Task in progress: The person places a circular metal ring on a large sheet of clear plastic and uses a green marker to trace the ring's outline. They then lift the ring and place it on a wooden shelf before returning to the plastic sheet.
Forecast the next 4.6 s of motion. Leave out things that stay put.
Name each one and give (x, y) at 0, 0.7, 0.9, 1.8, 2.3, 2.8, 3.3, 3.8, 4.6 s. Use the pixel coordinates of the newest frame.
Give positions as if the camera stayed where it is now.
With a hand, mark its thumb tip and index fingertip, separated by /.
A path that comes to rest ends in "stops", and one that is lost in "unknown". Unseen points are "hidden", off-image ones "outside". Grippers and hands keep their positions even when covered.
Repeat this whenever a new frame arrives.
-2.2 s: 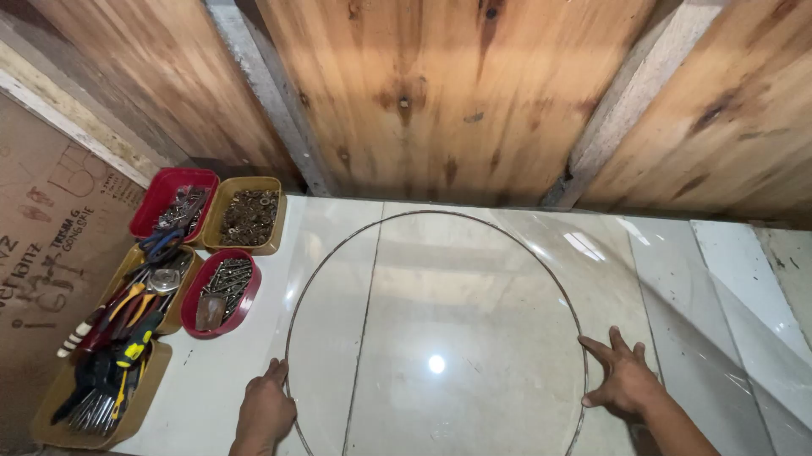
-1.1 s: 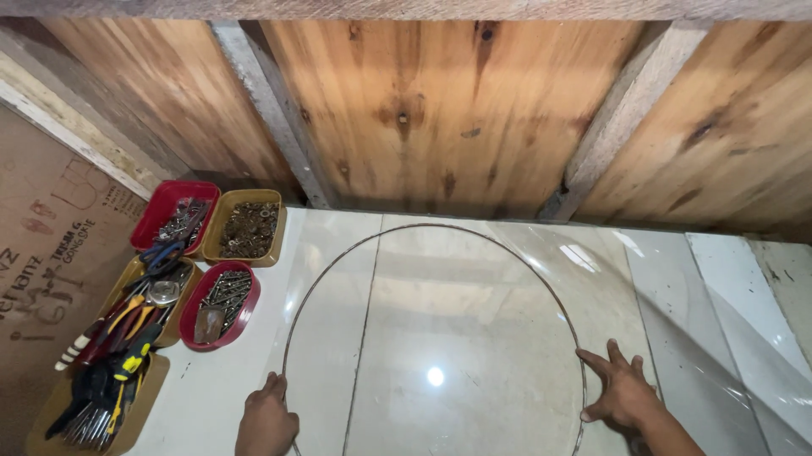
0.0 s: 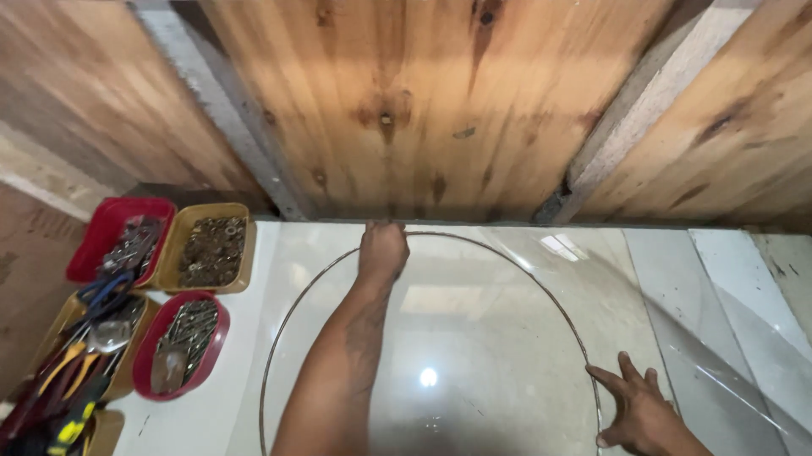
left hand: (398, 235)/(400, 240) (416, 234)/(404, 226) (415, 234)/(406, 231) (352, 228)/(350, 224) (334, 234)/(336, 229) (413, 235)/(402, 229) (414, 233)/(421, 232) (419, 237)/(423, 236) (421, 238)/(424, 234)

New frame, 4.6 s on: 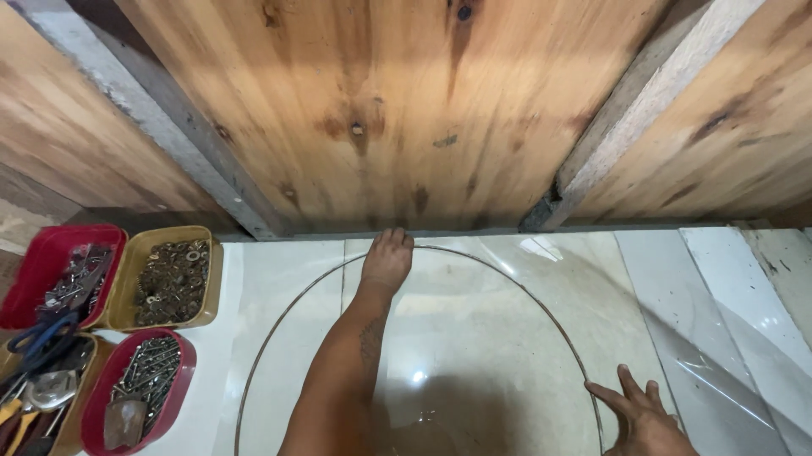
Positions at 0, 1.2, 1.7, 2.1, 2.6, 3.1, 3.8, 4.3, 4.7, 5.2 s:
left hand: (403, 251)/(407, 245) (385, 255)/(392, 253) (379, 252)/(379, 248) (374, 271)/(342, 248) (301, 273)/(301, 231) (351, 250)/(349, 243) (395, 248)/(402, 249) (402, 253)/(408, 250) (403, 256)/(406, 255) (392, 257)/(397, 232)

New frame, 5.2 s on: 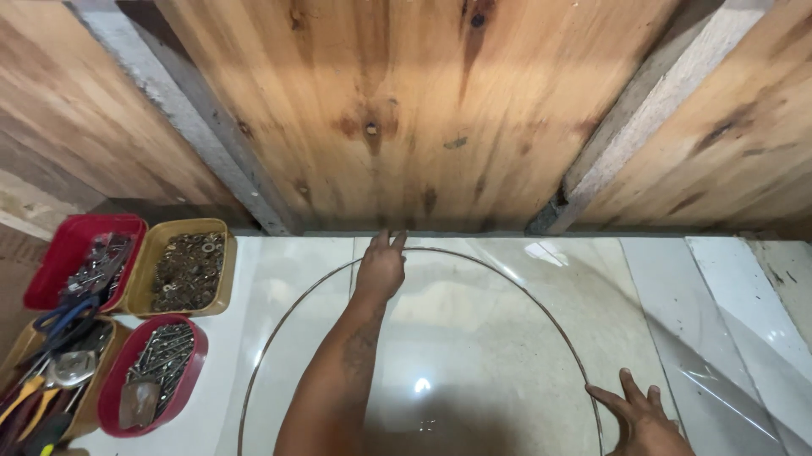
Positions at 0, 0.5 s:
left hand: (399, 257)/(404, 233) (267, 430)/(256, 407)

